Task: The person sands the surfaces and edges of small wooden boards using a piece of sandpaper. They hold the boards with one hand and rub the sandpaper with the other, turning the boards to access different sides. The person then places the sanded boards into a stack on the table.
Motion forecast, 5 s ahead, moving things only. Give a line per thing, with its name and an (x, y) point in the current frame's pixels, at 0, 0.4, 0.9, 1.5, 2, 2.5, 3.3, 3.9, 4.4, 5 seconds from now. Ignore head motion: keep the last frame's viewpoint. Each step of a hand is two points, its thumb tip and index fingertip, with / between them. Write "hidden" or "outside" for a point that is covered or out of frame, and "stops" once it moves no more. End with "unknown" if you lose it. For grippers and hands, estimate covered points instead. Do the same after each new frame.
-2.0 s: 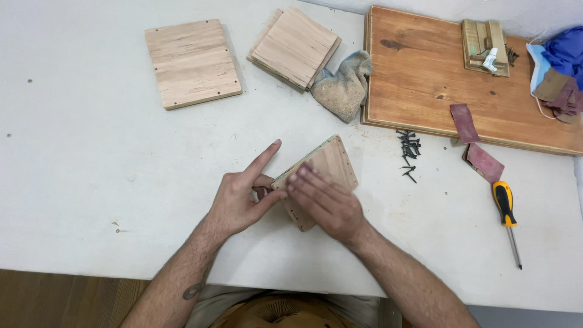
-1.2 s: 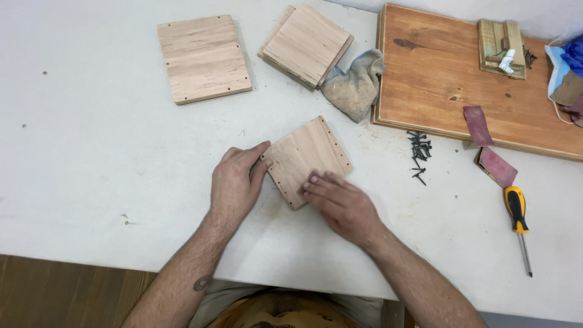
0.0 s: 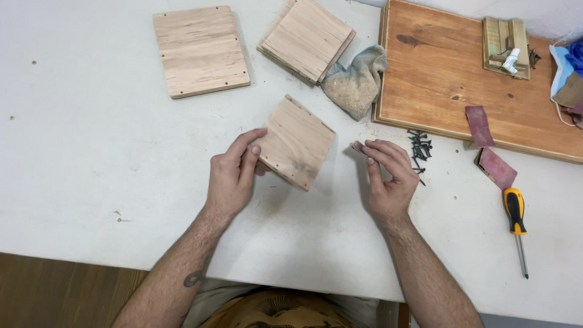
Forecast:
small square plywood board with drilled holes and a dark smudge: (296, 142) (303, 150) (306, 164) stops
small maroon piece of sandpaper: (359, 148) (362, 145) (345, 164) (308, 200) (319, 186) (342, 156) (323, 164) (310, 176) (293, 196) (339, 155)
left hand: (255, 146)/(263, 131) (260, 156)/(267, 138) (266, 165)/(265, 151) (263, 166)/(267, 151) (266, 169)/(271, 153) stops
right hand: (370, 153)/(364, 147) (366, 155)/(360, 148) (342, 182)/(335, 173) (310, 221)/(299, 216) (320, 205)/(311, 200) (343, 173)/(333, 164) (328, 181)/(315, 173) (319, 192)/(304, 186) (299, 214)/(285, 209) (344, 168)/(332, 161)

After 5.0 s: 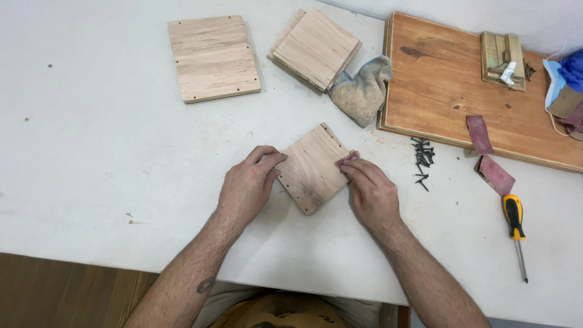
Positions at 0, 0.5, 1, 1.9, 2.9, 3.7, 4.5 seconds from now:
small maroon piece of sandpaper: (348, 160) (330, 186) (323, 200) (352, 167) (315, 198) (341, 171) (340, 153)
right hand: (352, 173)/(341, 166) (330, 203)/(321, 199) (327, 217)/(316, 213) (353, 179)/(342, 173) (319, 213)/(310, 209) (342, 188)/(333, 182) (342, 167)/(332, 160)

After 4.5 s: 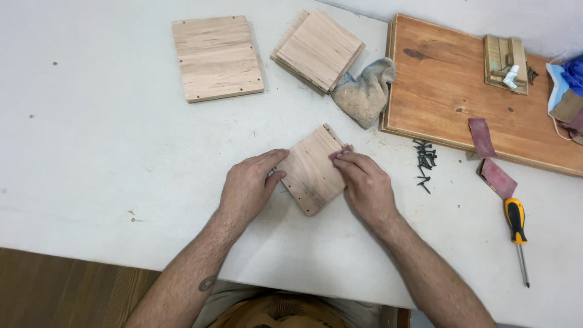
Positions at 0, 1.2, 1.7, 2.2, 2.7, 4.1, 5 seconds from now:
small maroon piece of sandpaper: (342, 154) (314, 138) (314, 126) (319, 127) (312, 130) (312, 133) (288, 148)
left hand: (281, 172)/(286, 153) (267, 157)/(272, 152) (268, 156)/(274, 152) (269, 156)/(274, 151) (271, 158)/(276, 153) (260, 161)/(270, 149) (260, 161)/(271, 149)
right hand: (344, 168)/(334, 161) (313, 153)/(305, 150) (313, 135)/(306, 132) (317, 141)/(312, 137) (308, 145)/(301, 141) (306, 148)/(301, 145) (289, 166)/(280, 161)

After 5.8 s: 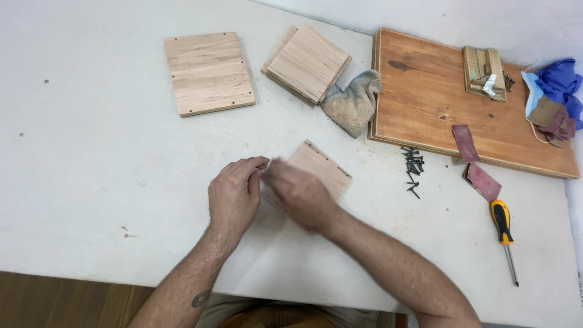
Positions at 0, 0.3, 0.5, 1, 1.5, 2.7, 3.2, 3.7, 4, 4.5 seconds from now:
small maroon piece of sandpaper: (272, 169) (310, 146) (302, 167) (315, 197) (345, 183) (278, 195) (296, 158) (311, 146) (275, 190) (306, 149)
left hand: (254, 172)/(265, 161) (262, 175)/(268, 162) (268, 184)/(271, 171) (275, 189)/(278, 175) (275, 188)/(279, 175) (257, 168)/(262, 157) (258, 170)/(263, 161) stops
right hand: (268, 183)/(261, 179) (309, 159)/(301, 156) (306, 181)/(297, 179) (320, 214)/(309, 212) (347, 198)/(337, 193) (285, 213)/(276, 208) (300, 173)/(289, 170) (312, 160)/(304, 157) (281, 206)/(272, 202) (310, 165)/(300, 161)

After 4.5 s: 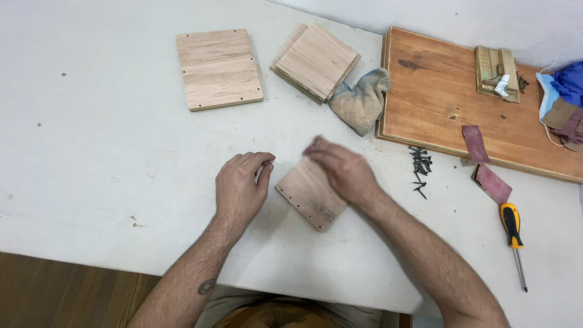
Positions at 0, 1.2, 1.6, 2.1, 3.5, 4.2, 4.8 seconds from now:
small square plywood board with drilled holes and a dark smudge: (321, 184) (322, 185) (321, 183) (320, 183) (314, 152) (327, 162) (325, 163)
small maroon piece of sandpaper: (313, 146) (346, 181) (359, 181) (337, 200) (385, 167) (319, 163) (345, 147)
left hand: (267, 166)/(272, 158) (273, 174)/(280, 165) (324, 235)/(324, 187) (323, 234)/(334, 176) (303, 174)/(304, 152) (311, 187)/(313, 166) (309, 185)/(311, 162)
right hand: (317, 162)/(307, 157) (349, 196)/(340, 191) (359, 198)/(351, 192) (344, 216)/(334, 213) (393, 173)/(397, 158) (327, 177)/(314, 171) (344, 165)/(333, 154)

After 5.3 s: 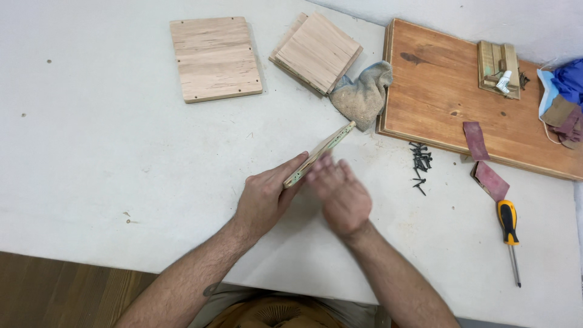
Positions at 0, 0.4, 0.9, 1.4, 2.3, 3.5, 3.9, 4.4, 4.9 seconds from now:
small maroon piece of sandpaper: (320, 164) (309, 173) (343, 148) (326, 155) (340, 146) (340, 146) (314, 165) (396, 138) (358, 146)
left hand: (303, 180)/(306, 156) (303, 181)/(307, 155) (306, 181)/(310, 159) (306, 182)/(308, 159) (306, 184)/(311, 163) (307, 184)/(312, 164) (306, 184)/(309, 163) (309, 183)/(314, 162) (310, 186)/(315, 165)
right hand: (330, 188)/(308, 174) (305, 192)/(292, 189) (348, 168)/(331, 155) (333, 173)/(313, 161) (342, 164)/(328, 154) (337, 170)/(336, 148) (320, 174)/(308, 166) (407, 146)/(411, 133) (362, 160)/(347, 152)

